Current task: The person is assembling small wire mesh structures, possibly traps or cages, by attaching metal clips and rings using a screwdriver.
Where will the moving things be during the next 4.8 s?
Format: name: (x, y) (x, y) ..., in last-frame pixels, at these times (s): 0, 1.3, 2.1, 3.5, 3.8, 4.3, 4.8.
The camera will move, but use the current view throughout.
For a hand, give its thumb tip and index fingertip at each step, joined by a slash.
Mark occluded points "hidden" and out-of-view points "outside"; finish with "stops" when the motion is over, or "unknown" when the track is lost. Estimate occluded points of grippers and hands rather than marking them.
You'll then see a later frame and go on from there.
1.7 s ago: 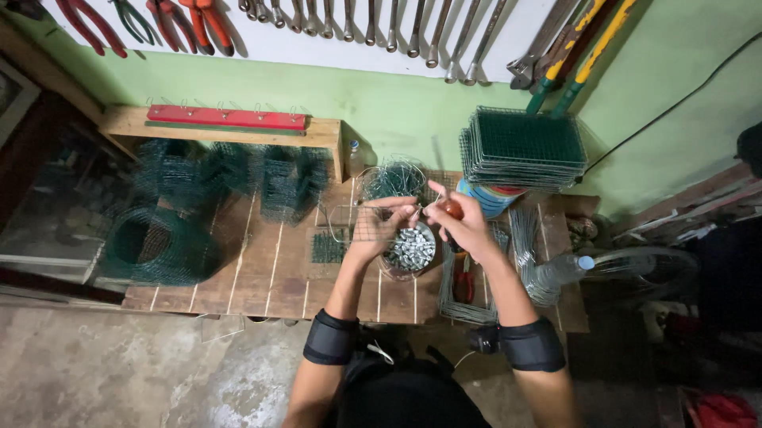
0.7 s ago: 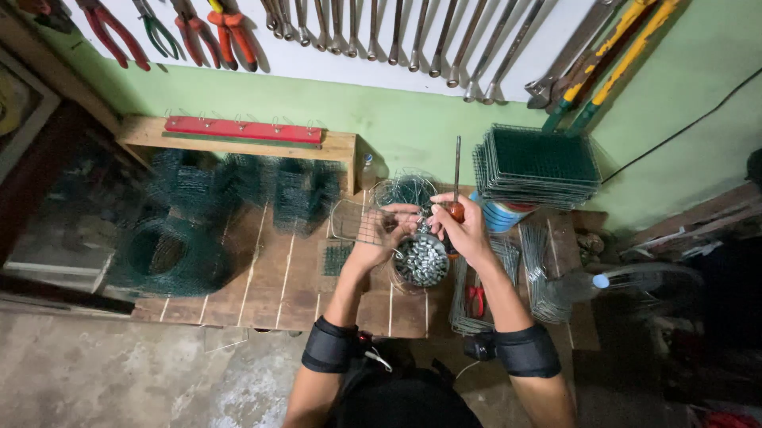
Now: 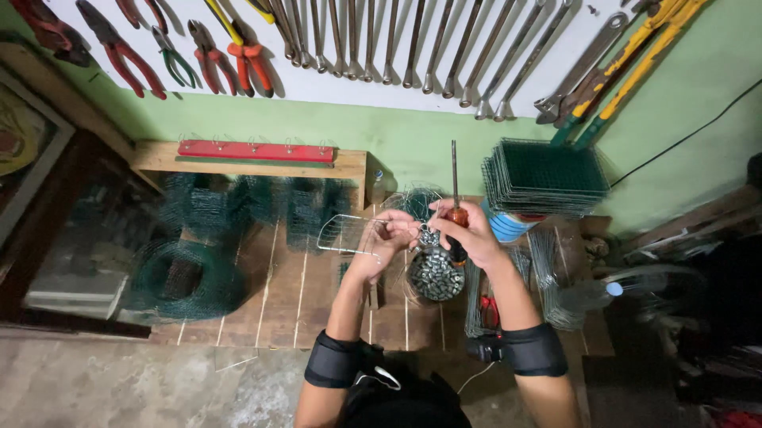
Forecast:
wire frame with mesh panel: (354, 235) (359, 238) (352, 220) (379, 222) (400, 231) (386, 253) (367, 234)
screwdriver with orange and black handle: (457, 215) (448, 221) (447, 226) (477, 229) (491, 233) (487, 262) (494, 300)
left hand: (414, 232)/(411, 221) (407, 249)/(395, 204) (362, 212)/(360, 197) (416, 238)/(381, 191) (444, 249)/(424, 205) (430, 235)/(425, 223) (415, 236)/(404, 223)
right hand: (437, 222)/(431, 209) (428, 222)/(427, 212) (426, 225)/(426, 212) (450, 229)/(449, 218) (463, 232)/(462, 217) (478, 246)/(472, 232) (482, 304)/(490, 300)

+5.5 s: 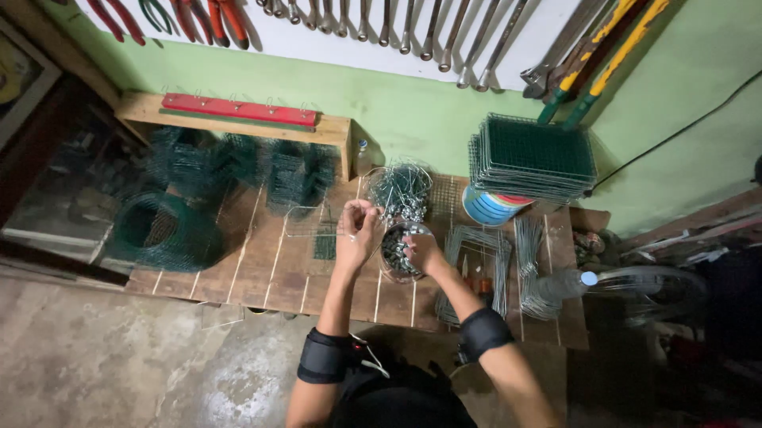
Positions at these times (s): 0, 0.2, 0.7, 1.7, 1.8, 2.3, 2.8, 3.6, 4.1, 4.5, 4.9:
wire frame with mesh panel: (324, 222) (324, 217) (315, 221) (285, 203) (281, 197) (274, 202) (279, 221) (290, 224) (296, 242) (292, 238) (288, 242)
small metal clip: hidden hidden hidden hidden hidden (408, 188) (379, 193) (378, 196) (355, 209) (353, 215) (350, 220)
left hand: (374, 212)/(371, 207) (371, 211)/(368, 208) (361, 213)/(357, 207) (349, 190)/(341, 178) (347, 186)/(340, 172) (339, 195)/(332, 180) (342, 215)/(345, 201) (349, 215)/(352, 203) (353, 220)/(355, 204) (354, 226)/(349, 199) (352, 229)/(351, 207)
right hand: (407, 249)/(405, 239) (406, 259)/(402, 242) (410, 249)/(406, 243) (418, 244)/(418, 237) (418, 237)/(418, 229) (411, 193)/(412, 185) (384, 197)/(386, 191) (385, 199)/(385, 193) (361, 214)/(363, 204) (360, 218)/(360, 213) (357, 219)/(355, 216)

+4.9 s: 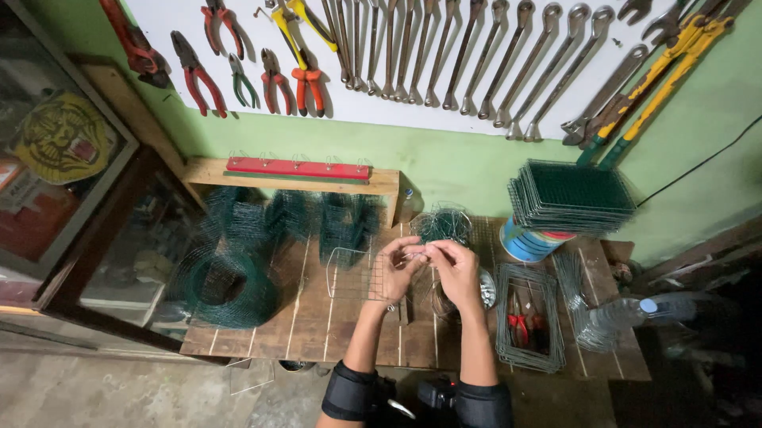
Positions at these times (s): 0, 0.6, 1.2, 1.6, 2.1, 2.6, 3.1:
wire frame with mesh panel: (364, 275) (375, 293) (385, 300) (385, 302) (382, 304) (391, 301) (383, 304)
left hand: (424, 259)/(419, 240) (409, 269)/(418, 252) (412, 258)/(419, 261) stops

